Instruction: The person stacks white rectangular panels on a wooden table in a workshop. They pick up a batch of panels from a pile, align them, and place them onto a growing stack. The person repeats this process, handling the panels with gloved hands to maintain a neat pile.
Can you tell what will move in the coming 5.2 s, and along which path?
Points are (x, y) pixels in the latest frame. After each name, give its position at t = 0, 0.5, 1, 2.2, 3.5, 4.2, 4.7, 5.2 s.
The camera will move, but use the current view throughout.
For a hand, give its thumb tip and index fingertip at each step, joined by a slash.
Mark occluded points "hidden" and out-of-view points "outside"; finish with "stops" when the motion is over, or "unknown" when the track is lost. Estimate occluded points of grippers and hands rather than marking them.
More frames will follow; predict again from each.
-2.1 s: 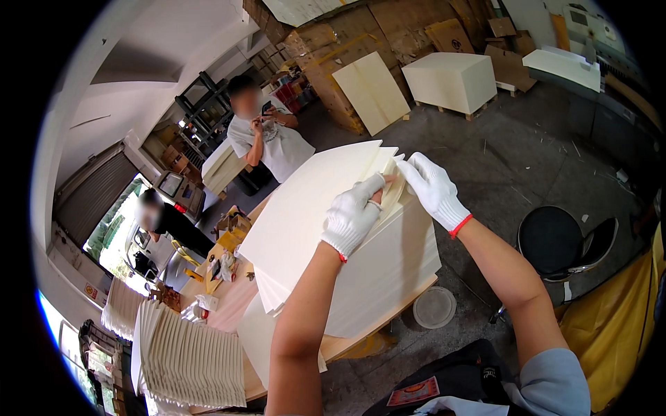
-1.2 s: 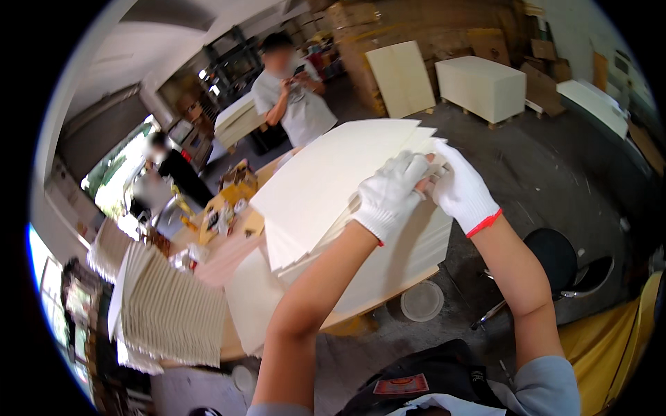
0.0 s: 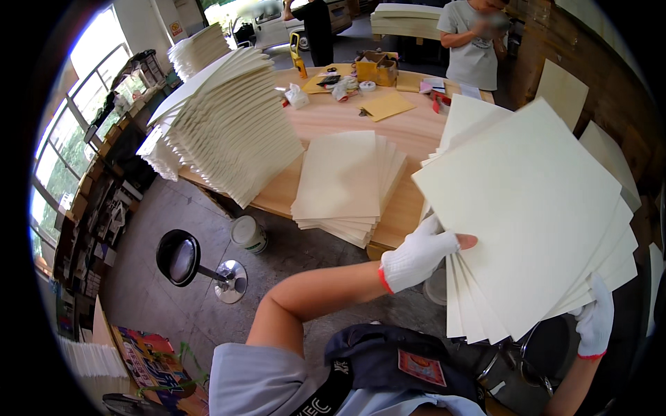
batch of white panels: (526, 215) (338, 123) (339, 171) (357, 162) stops
batch of white panels: hidden (509, 155) (509, 155) (509, 155) (513, 154) (526, 148) stops
left hand: (470, 240)/(467, 217) (308, 202)/(303, 181) (322, 214)/(316, 207) (321, 237)/(315, 228) (567, 197)/(572, 193) (569, 206)/(579, 189) (571, 207)/(577, 193) (573, 205)/(578, 194)
right hand: (597, 275)/(588, 260) (397, 202)/(393, 184) (364, 206)/(363, 216) (412, 270)/(403, 274) (598, 186)/(597, 197) (608, 199)/(593, 208) stops

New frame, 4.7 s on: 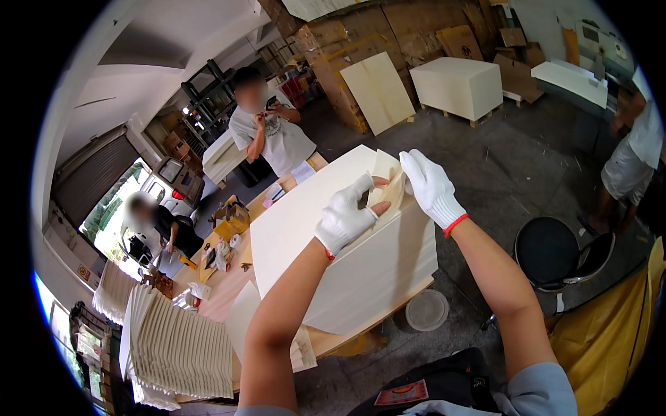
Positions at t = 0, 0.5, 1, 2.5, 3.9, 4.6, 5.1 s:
batch of white panels: (312, 211) (313, 210) (313, 211) (314, 208) (316, 208) (316, 198) (316, 197)
left hand: (384, 204)/(381, 185) (383, 201)/(381, 186) (382, 202)/(381, 183) (387, 198)/(389, 179) (395, 204)/(396, 185) (383, 206)/(394, 184) (373, 199)/(386, 176)
right hand: (404, 153)/(409, 172) (404, 153)/(410, 172) (404, 154)/(413, 174) (401, 171)/(413, 175) (411, 162)/(413, 176) (410, 177)/(409, 171) (406, 195)/(421, 196)

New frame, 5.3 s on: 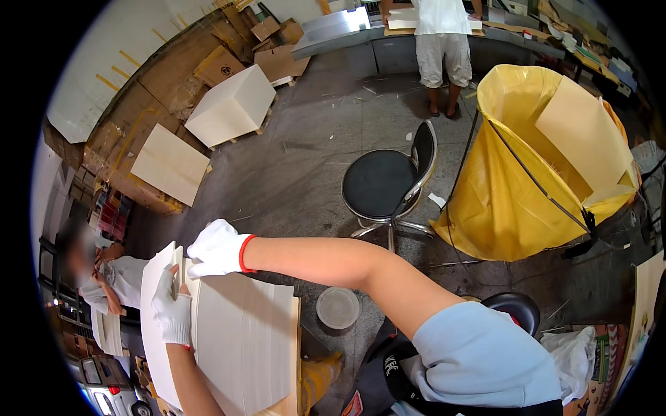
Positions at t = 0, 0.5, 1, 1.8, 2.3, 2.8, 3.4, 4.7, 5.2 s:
batch of white panels: (161, 315) (159, 323) (158, 334) (160, 333) (159, 333) (160, 330) (161, 331) (158, 313) (156, 319)
left hand: (183, 289)/(175, 267) (188, 284)/(179, 270) (192, 293)/(180, 273) (198, 291)/(189, 276) (187, 287)/(180, 271) (198, 290)/(188, 274) (201, 290)/(191, 277) (182, 286)/(173, 277) (183, 295)/(175, 276)
right hand: (195, 274)/(209, 261) (173, 268)/(177, 266) (179, 249)/(193, 254) (182, 249)/(193, 251) (180, 250)/(193, 252) (182, 247)/(199, 252) (182, 249)/(201, 254) (178, 271)/(189, 257) (177, 262)/(182, 262)

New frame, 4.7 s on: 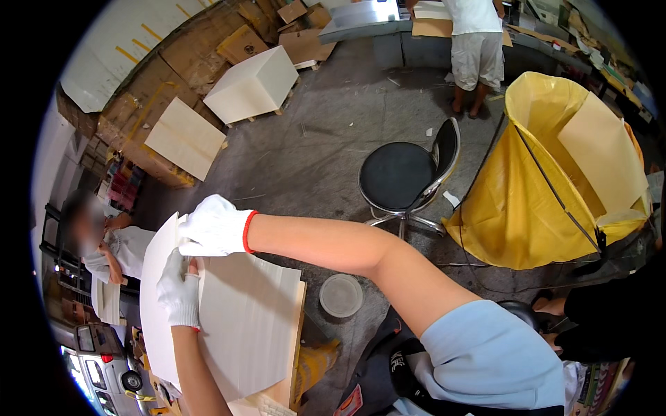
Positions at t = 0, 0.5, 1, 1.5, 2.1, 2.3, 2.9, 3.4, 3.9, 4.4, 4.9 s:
batch of white panels: (161, 291) (159, 297) (158, 312) (159, 311) (159, 312) (161, 311) (160, 311) (160, 310) (160, 317) (161, 340) (209, 362)
left hand: (188, 265)/(180, 254) (189, 273)/(182, 253) (195, 276)/(192, 260) (199, 273)/(189, 256) (199, 272)/(194, 256) (201, 271)/(194, 255) (202, 271)/(196, 255) (209, 275)/(199, 255) (201, 284)/(187, 259) (236, 357)/(229, 351) (225, 395)/(233, 375)
right hand: (185, 249)/(198, 235) (185, 240)/(190, 239) (191, 227)/(208, 233) (192, 226)/(207, 232) (192, 227)/(205, 231) (193, 227)/(206, 230) (192, 228)/(209, 232) (193, 227)/(209, 231) (196, 228)/(199, 240) (188, 291)/(195, 293) (258, 258)/(265, 267)

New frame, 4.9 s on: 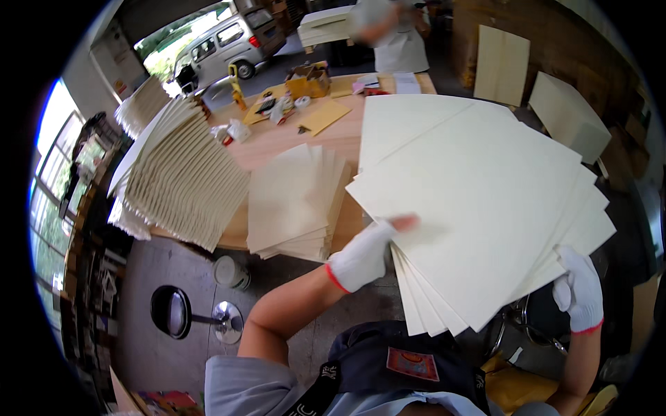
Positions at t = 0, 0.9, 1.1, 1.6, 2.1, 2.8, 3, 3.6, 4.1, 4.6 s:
batch of white panels: (479, 208) (274, 188) (273, 188) (332, 183) stops
batch of white panels: hidden (452, 141) (452, 141) (452, 141) (452, 141) (449, 121) (447, 123) (440, 126) stops
left hand: (399, 212)/(413, 213) (277, 226)/(276, 224) (278, 229)/(280, 226) (290, 252)/(298, 253) (477, 181)/(491, 165) (499, 154)/(502, 146) (499, 157)/(509, 147) (515, 174)/(523, 154) (517, 177)/(526, 160) (520, 170)/(526, 156)
right hand: (566, 246)/(552, 249) (313, 215)/(320, 224) (316, 217)/(324, 228) (358, 260)/(355, 267) (557, 196)/(556, 192) (534, 158)/(543, 164) (538, 144)/(530, 144) (556, 153)/(541, 167) stops

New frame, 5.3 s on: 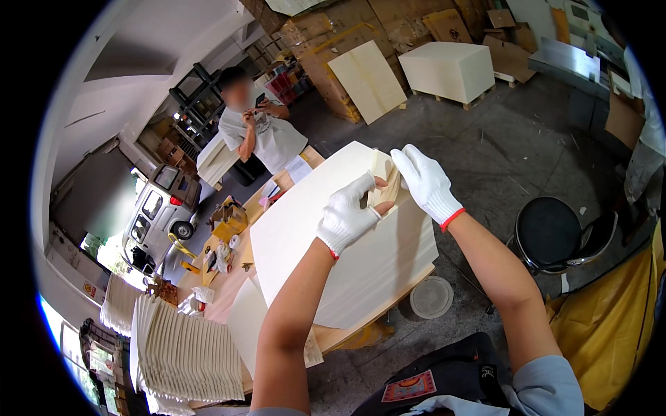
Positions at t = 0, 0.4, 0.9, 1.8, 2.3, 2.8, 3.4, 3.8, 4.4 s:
left hand: (379, 201)/(379, 185) (384, 203)/(381, 183) (375, 204)/(385, 179) (382, 196)/(381, 173) (384, 202)/(385, 182) (392, 203)/(388, 185) (390, 204)/(389, 181) (386, 202)/(382, 169) (382, 199)/(382, 178)
right hand: (396, 152)/(403, 170) (396, 151)/(402, 169) (404, 187)/(426, 186) (399, 157)/(400, 168) stops

